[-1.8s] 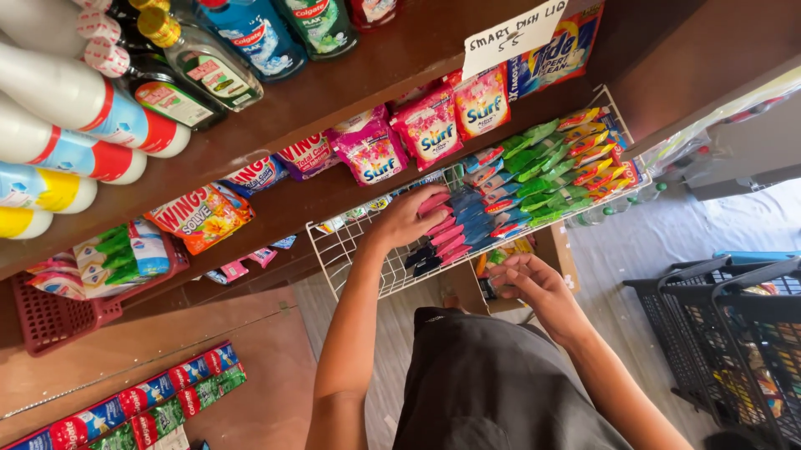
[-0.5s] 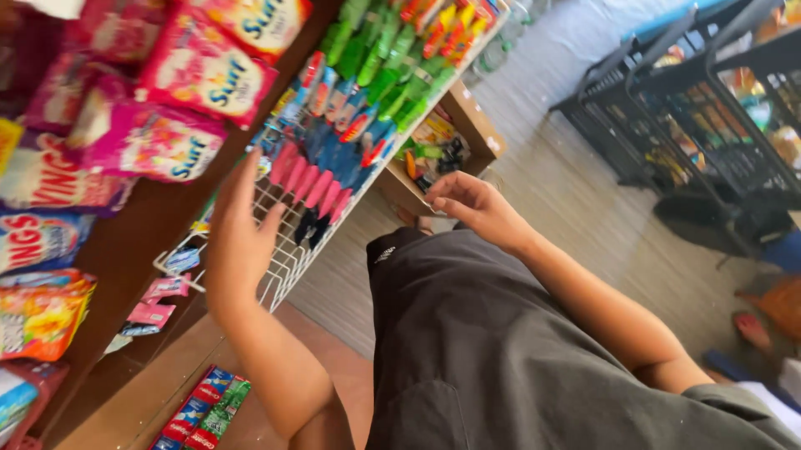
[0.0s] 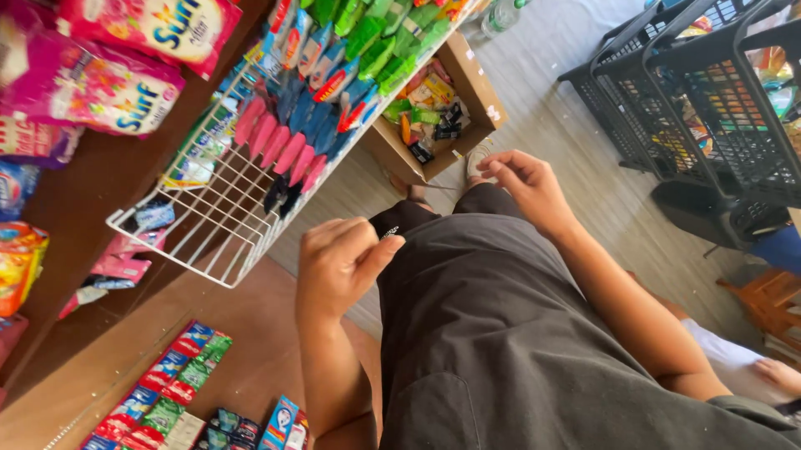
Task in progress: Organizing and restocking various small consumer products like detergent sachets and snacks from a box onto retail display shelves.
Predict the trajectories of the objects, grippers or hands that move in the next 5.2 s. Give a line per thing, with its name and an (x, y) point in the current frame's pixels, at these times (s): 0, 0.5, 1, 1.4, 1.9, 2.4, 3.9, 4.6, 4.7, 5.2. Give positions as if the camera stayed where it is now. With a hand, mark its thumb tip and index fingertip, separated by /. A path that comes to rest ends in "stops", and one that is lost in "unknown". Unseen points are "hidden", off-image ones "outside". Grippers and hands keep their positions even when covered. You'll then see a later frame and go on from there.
pink soap packet: hidden hidden hidden (431, 41) (431, 41) (439, 109) (437, 171) stops
left hand: (403, 238)/(355, 259) (491, 208)/(477, 209) (507, 171)/(502, 161) (479, 141)/(471, 128) (440, 115)/(425, 105) (428, 102)/(414, 86) (414, 127)/(409, 111) (409, 129)/(408, 122) (407, 130)/(407, 123) (426, 115)/(419, 110)
right hand: (493, 168)/(482, 167) (543, 150)/(538, 141) (518, 135)/(514, 119) (493, 110)/(490, 94) (476, 113)/(461, 99) (474, 116)/(455, 105) (476, 124)/(457, 115) stops

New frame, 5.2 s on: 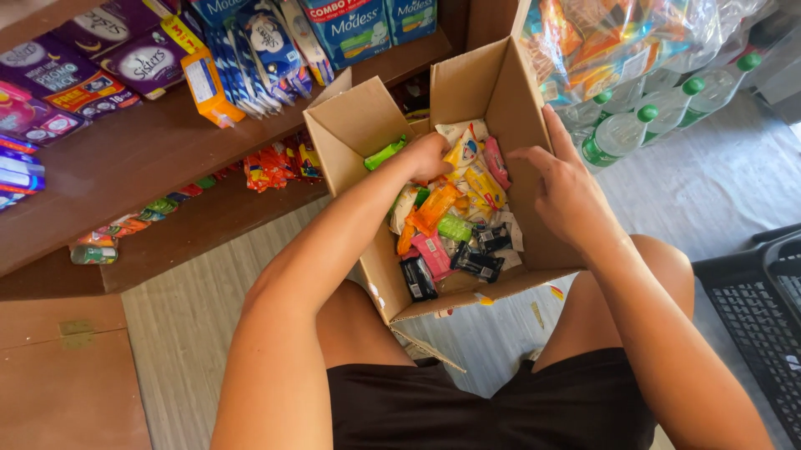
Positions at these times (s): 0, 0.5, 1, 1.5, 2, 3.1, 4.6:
pink Bioderm soap packet: (496, 162) (496, 162) (496, 162) (493, 176) (478, 169) (490, 177) hidden
yellow Safeguard soap packet: (464, 151) (445, 192) (442, 191) (438, 190) stops
left hand: (451, 168)/(442, 160) (444, 172)/(457, 158) (487, 186)/(492, 170) (489, 194)/(493, 144) (473, 176)/(474, 167) (414, 164)/(411, 165) unknown
right hand: (550, 185)/(510, 155) (551, 188)/(511, 156) (549, 195)/(510, 169) (545, 202)/(509, 175) (512, 195)/(507, 168) (493, 197)/(513, 196) unknown

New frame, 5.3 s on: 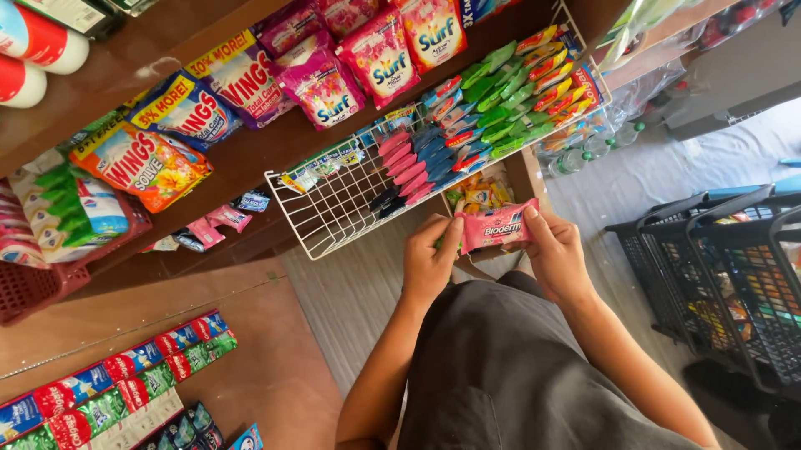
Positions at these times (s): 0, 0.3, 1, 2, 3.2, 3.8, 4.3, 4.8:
pink Bioderm soap packet: (498, 228) (487, 219) (468, 204) (433, 197) (386, 122) (399, 123) (392, 130) (389, 131)
green soap packet: (458, 256) (432, 236) (426, 241) (433, 234) (501, 218) (500, 219) (492, 219) (441, 225)
left hand: (461, 221)/(462, 230) (467, 224)/(465, 205) (442, 207)/(446, 194) (447, 206)/(441, 192) (381, 130)/(381, 105) (394, 125)/(396, 112) (396, 131)/(385, 113) (440, 236)/(435, 204)
right hand: (532, 210)/(509, 218) (525, 205)/(501, 209) (504, 206)/(484, 208) (457, 271)/(462, 205) (531, 230)/(512, 209) (527, 233)/(507, 212) (523, 229)/(499, 210) (472, 240)/(459, 215)

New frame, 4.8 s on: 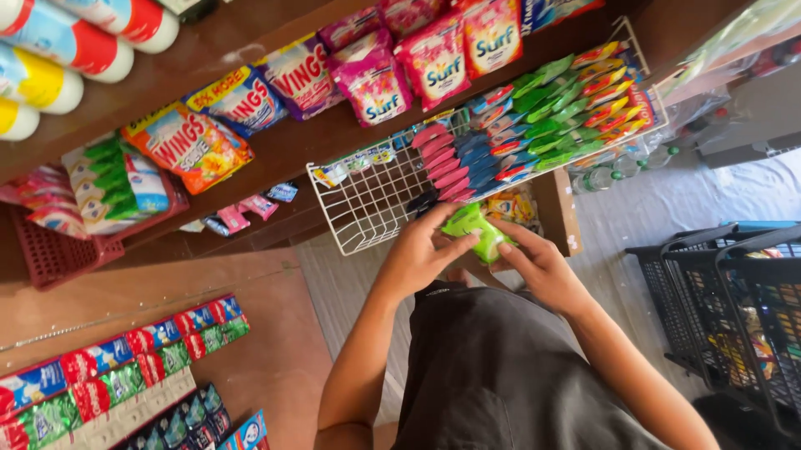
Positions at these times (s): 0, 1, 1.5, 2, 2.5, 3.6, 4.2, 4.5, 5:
pink Bioderm soap packet: (429, 135) (429, 135) (429, 135) (429, 135) (429, 135) (404, 128) (424, 127) stops
green soap packet: (476, 231) (465, 224) (449, 231) (403, 213) (410, 207) (393, 212) stops
left hand: (474, 243)/(468, 210) (446, 235)/(439, 200) (452, 240)/(445, 212) (413, 220)/(405, 195) (404, 216)/(410, 189) (400, 143)/(394, 130) (423, 131)/(422, 115) (428, 131)/(426, 117) (427, 126)/(421, 126)
right hand: (502, 248)/(489, 222) (509, 223)/(508, 222) (491, 221)/(488, 224) (499, 223)/(491, 221) (503, 226)/(497, 223) (510, 228)/(502, 224) (509, 229)/(501, 225) (508, 229)/(498, 226) (514, 233)/(503, 229)

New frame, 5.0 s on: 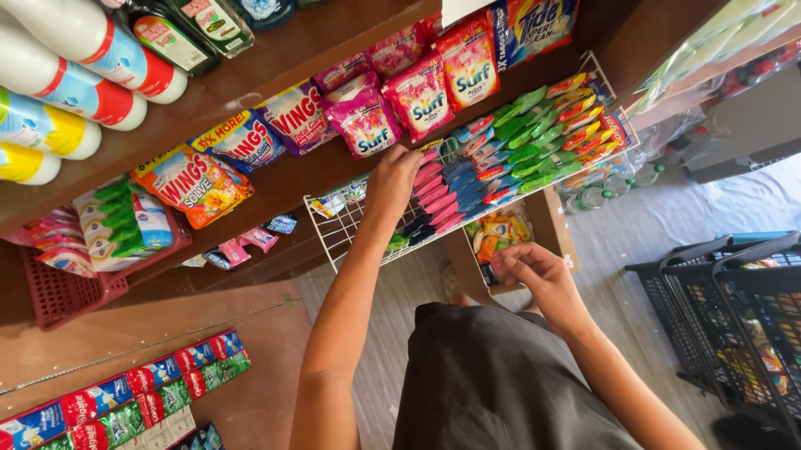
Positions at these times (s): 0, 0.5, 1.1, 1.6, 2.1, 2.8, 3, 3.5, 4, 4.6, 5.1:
green soap packet: hidden hidden hidden (498, 223) (498, 223) (498, 223) (498, 223) (498, 223) (520, 236) (566, 263) (580, 319)
left hand: (425, 159)/(420, 160) (422, 168)/(420, 165) (422, 167)/(416, 160) (459, 247)/(435, 266) (551, 297)/(543, 292) (545, 273)/(539, 268) (520, 250)/(515, 244) (499, 234)/(497, 223) (484, 230)/(485, 227) (573, 280)/(569, 264) (587, 341)/(566, 319)
right hand: (512, 259)/(501, 255) (514, 261)/(503, 257) (515, 262)/(505, 257) (554, 262)/(540, 262) (608, 273)/(600, 271) (541, 255)/(537, 245) (531, 254)/(528, 236) (528, 255)/(526, 240) (524, 252)/(525, 238) (567, 253)/(550, 254) (587, 298)/(569, 306)

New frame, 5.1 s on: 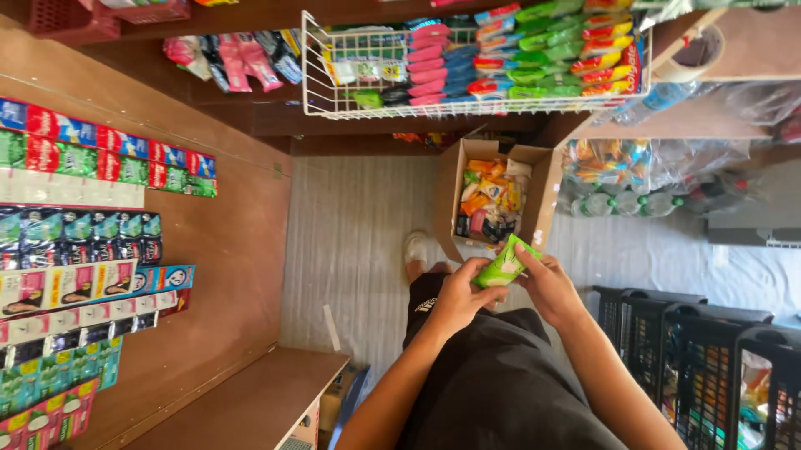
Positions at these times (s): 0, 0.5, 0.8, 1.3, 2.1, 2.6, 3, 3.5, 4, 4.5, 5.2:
green soap packet: (367, 98) (367, 98) (367, 98) (370, 117) (372, 126) (375, 121) (378, 126) (382, 105) (382, 105) (382, 105) hidden
green soap packet: (506, 262) (444, 158) (412, 115) (367, 104) (373, 118) (374, 107) (373, 110) (387, 90) (387, 90) (387, 90) hidden
left hand: (503, 289)/(495, 264) (387, 165)/(379, 148) (363, 114)/(358, 85) (362, 117)/(361, 111) (362, 127)/(370, 102) (361, 122)/(370, 93) (363, 127)/(374, 97) (341, 121)/(339, 81) (468, 197)/(475, 181) (525, 215)/(526, 211) (487, 191)/(486, 190)
right hand: (524, 248)/(504, 251) (467, 145)/(453, 151) (434, 101)/(421, 108) (363, 99)/(359, 86) (374, 112)/(374, 107) (385, 114)/(370, 95) (380, 116)/(368, 102) (409, 158)/(406, 141) (542, 241)/(541, 230) (575, 232)/(572, 225) (535, 236)/(538, 219)

